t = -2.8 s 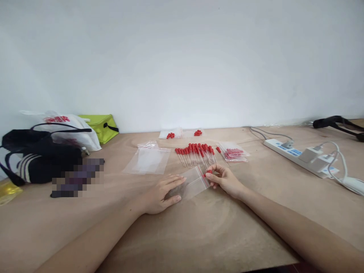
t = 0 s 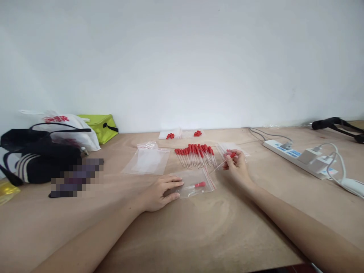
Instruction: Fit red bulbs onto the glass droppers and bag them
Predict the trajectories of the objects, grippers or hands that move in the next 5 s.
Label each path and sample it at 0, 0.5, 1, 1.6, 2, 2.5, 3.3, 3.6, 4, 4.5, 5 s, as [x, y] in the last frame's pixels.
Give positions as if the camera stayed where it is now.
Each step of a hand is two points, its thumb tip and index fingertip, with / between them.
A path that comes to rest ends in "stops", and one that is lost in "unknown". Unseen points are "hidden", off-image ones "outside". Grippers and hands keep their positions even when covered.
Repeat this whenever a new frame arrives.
glass dropper with red bulb: [224, 162] [201, 176] [198, 178] [192, 182] stops
glass dropper with red bulb: hidden hidden hidden [214, 156] [214, 155] [220, 162] [199, 175] [194, 178] [191, 179] stops
glass dropper with red bulb: hidden hidden hidden hidden hidden hidden hidden hidden hidden [215, 156] [218, 149]
right hand: [226, 155]/[231, 153] [208, 172]/[209, 172] [205, 175]/[207, 175] [214, 158]/[215, 157] [211, 155]/[210, 154] [217, 159]/[224, 151] [204, 172]/[207, 171] [203, 176]/[204, 175] [202, 173]/[202, 173] [213, 154]/[214, 152] [211, 147]/[213, 150]

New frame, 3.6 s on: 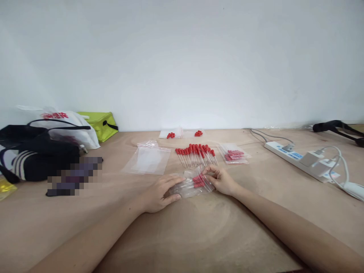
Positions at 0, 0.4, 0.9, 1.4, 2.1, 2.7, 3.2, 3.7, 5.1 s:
glass dropper with red bulb: hidden hidden [216, 157] [219, 150] [217, 161] [204, 170] [197, 175] [192, 179] [192, 182]
right hand: [203, 176]/[204, 176] [202, 174]/[202, 174] [214, 154]/[215, 152] [212, 147]/[214, 150] [217, 158]/[222, 156] [206, 168]/[209, 165] [201, 175]/[201, 174] [201, 174]/[198, 175] [212, 161]/[210, 161]

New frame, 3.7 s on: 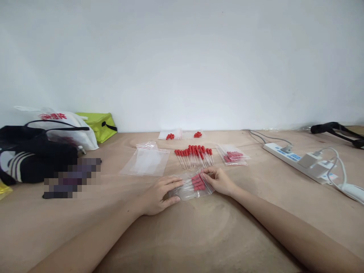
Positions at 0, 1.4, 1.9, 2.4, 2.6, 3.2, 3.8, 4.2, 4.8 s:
glass dropper with red bulb: hidden [212, 157] [213, 156] [220, 162] [217, 163] [204, 171] [195, 179] [192, 180] hidden
right hand: [200, 175]/[197, 177] [211, 162]/[209, 162] [210, 156]/[210, 153] [218, 159]/[226, 151] [215, 160]/[223, 156] [206, 168]/[210, 169] [201, 174]/[203, 176] [202, 174]/[202, 176] [207, 170]/[210, 175]

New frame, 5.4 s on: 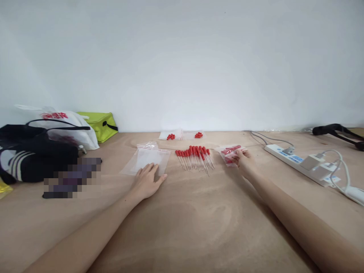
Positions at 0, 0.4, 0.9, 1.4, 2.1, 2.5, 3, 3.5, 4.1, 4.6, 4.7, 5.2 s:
clear zip bag: [148, 160] [151, 160] [186, 192] [186, 187] [188, 185] [188, 184] [189, 185] [189, 184] [190, 184] [193, 185] stops
glass dropper with red bulb: hidden hidden [210, 155] [209, 156] [218, 166] [216, 166] [211, 170] [199, 180] [195, 190] stops
left hand: [165, 175]/[158, 165] [159, 169]/[160, 170] [172, 193]/[182, 188] [176, 198]/[182, 190] [177, 199]/[183, 187] [177, 199]/[183, 187] [177, 200]/[183, 187] [177, 200]/[185, 186] [177, 198]/[184, 190] stops
right hand: [235, 148]/[239, 153] [234, 156]/[239, 153] [208, 155]/[208, 154] [207, 153]/[207, 149] [218, 162]/[225, 156] [216, 162]/[222, 157] [209, 168]/[215, 162] [206, 177]/[206, 175] [206, 190]/[202, 192] [209, 171]/[211, 174] [210, 158]/[210, 157] [201, 153]/[201, 150]

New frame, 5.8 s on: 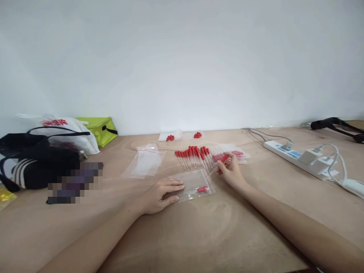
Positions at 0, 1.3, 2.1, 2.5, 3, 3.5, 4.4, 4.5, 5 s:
glass dropper with red bulb: [219, 165] [193, 187] stops
glass dropper with red bulb: hidden hidden [203, 174] [193, 184] stops
glass dropper with red bulb: hidden hidden hidden hidden [204, 154] [219, 157] [192, 180] stops
left hand: [178, 199]/[186, 189] [177, 199]/[186, 190] [178, 198]/[185, 181] [178, 198]/[185, 182] [178, 198]/[185, 186] [178, 198]/[185, 186] [177, 198]/[184, 181] [177, 198]/[184, 182] [177, 198]/[185, 187]

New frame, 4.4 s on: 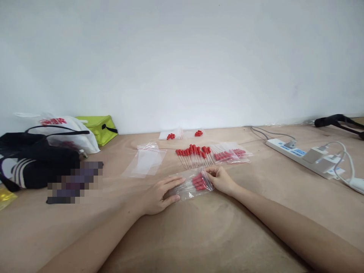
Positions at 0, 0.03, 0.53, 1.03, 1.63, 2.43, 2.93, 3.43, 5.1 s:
glass dropper with red bulb: hidden hidden [211, 154] [212, 149] [220, 161] [214, 164] [207, 168] [195, 177] hidden
left hand: [178, 197]/[185, 180] [178, 197]/[185, 181] [177, 198]/[186, 186] [177, 198]/[185, 187] [177, 197]/[186, 186] [178, 197]/[185, 182] [178, 198]/[185, 181] [178, 197]/[185, 180] [150, 168]/[147, 163]
right hand: [201, 173]/[203, 177] [201, 173]/[202, 178] [207, 153]/[208, 151] [211, 150]/[212, 141] [220, 159]/[226, 154] [215, 162]/[222, 158] [209, 164]/[215, 164] [200, 173]/[201, 175] unknown

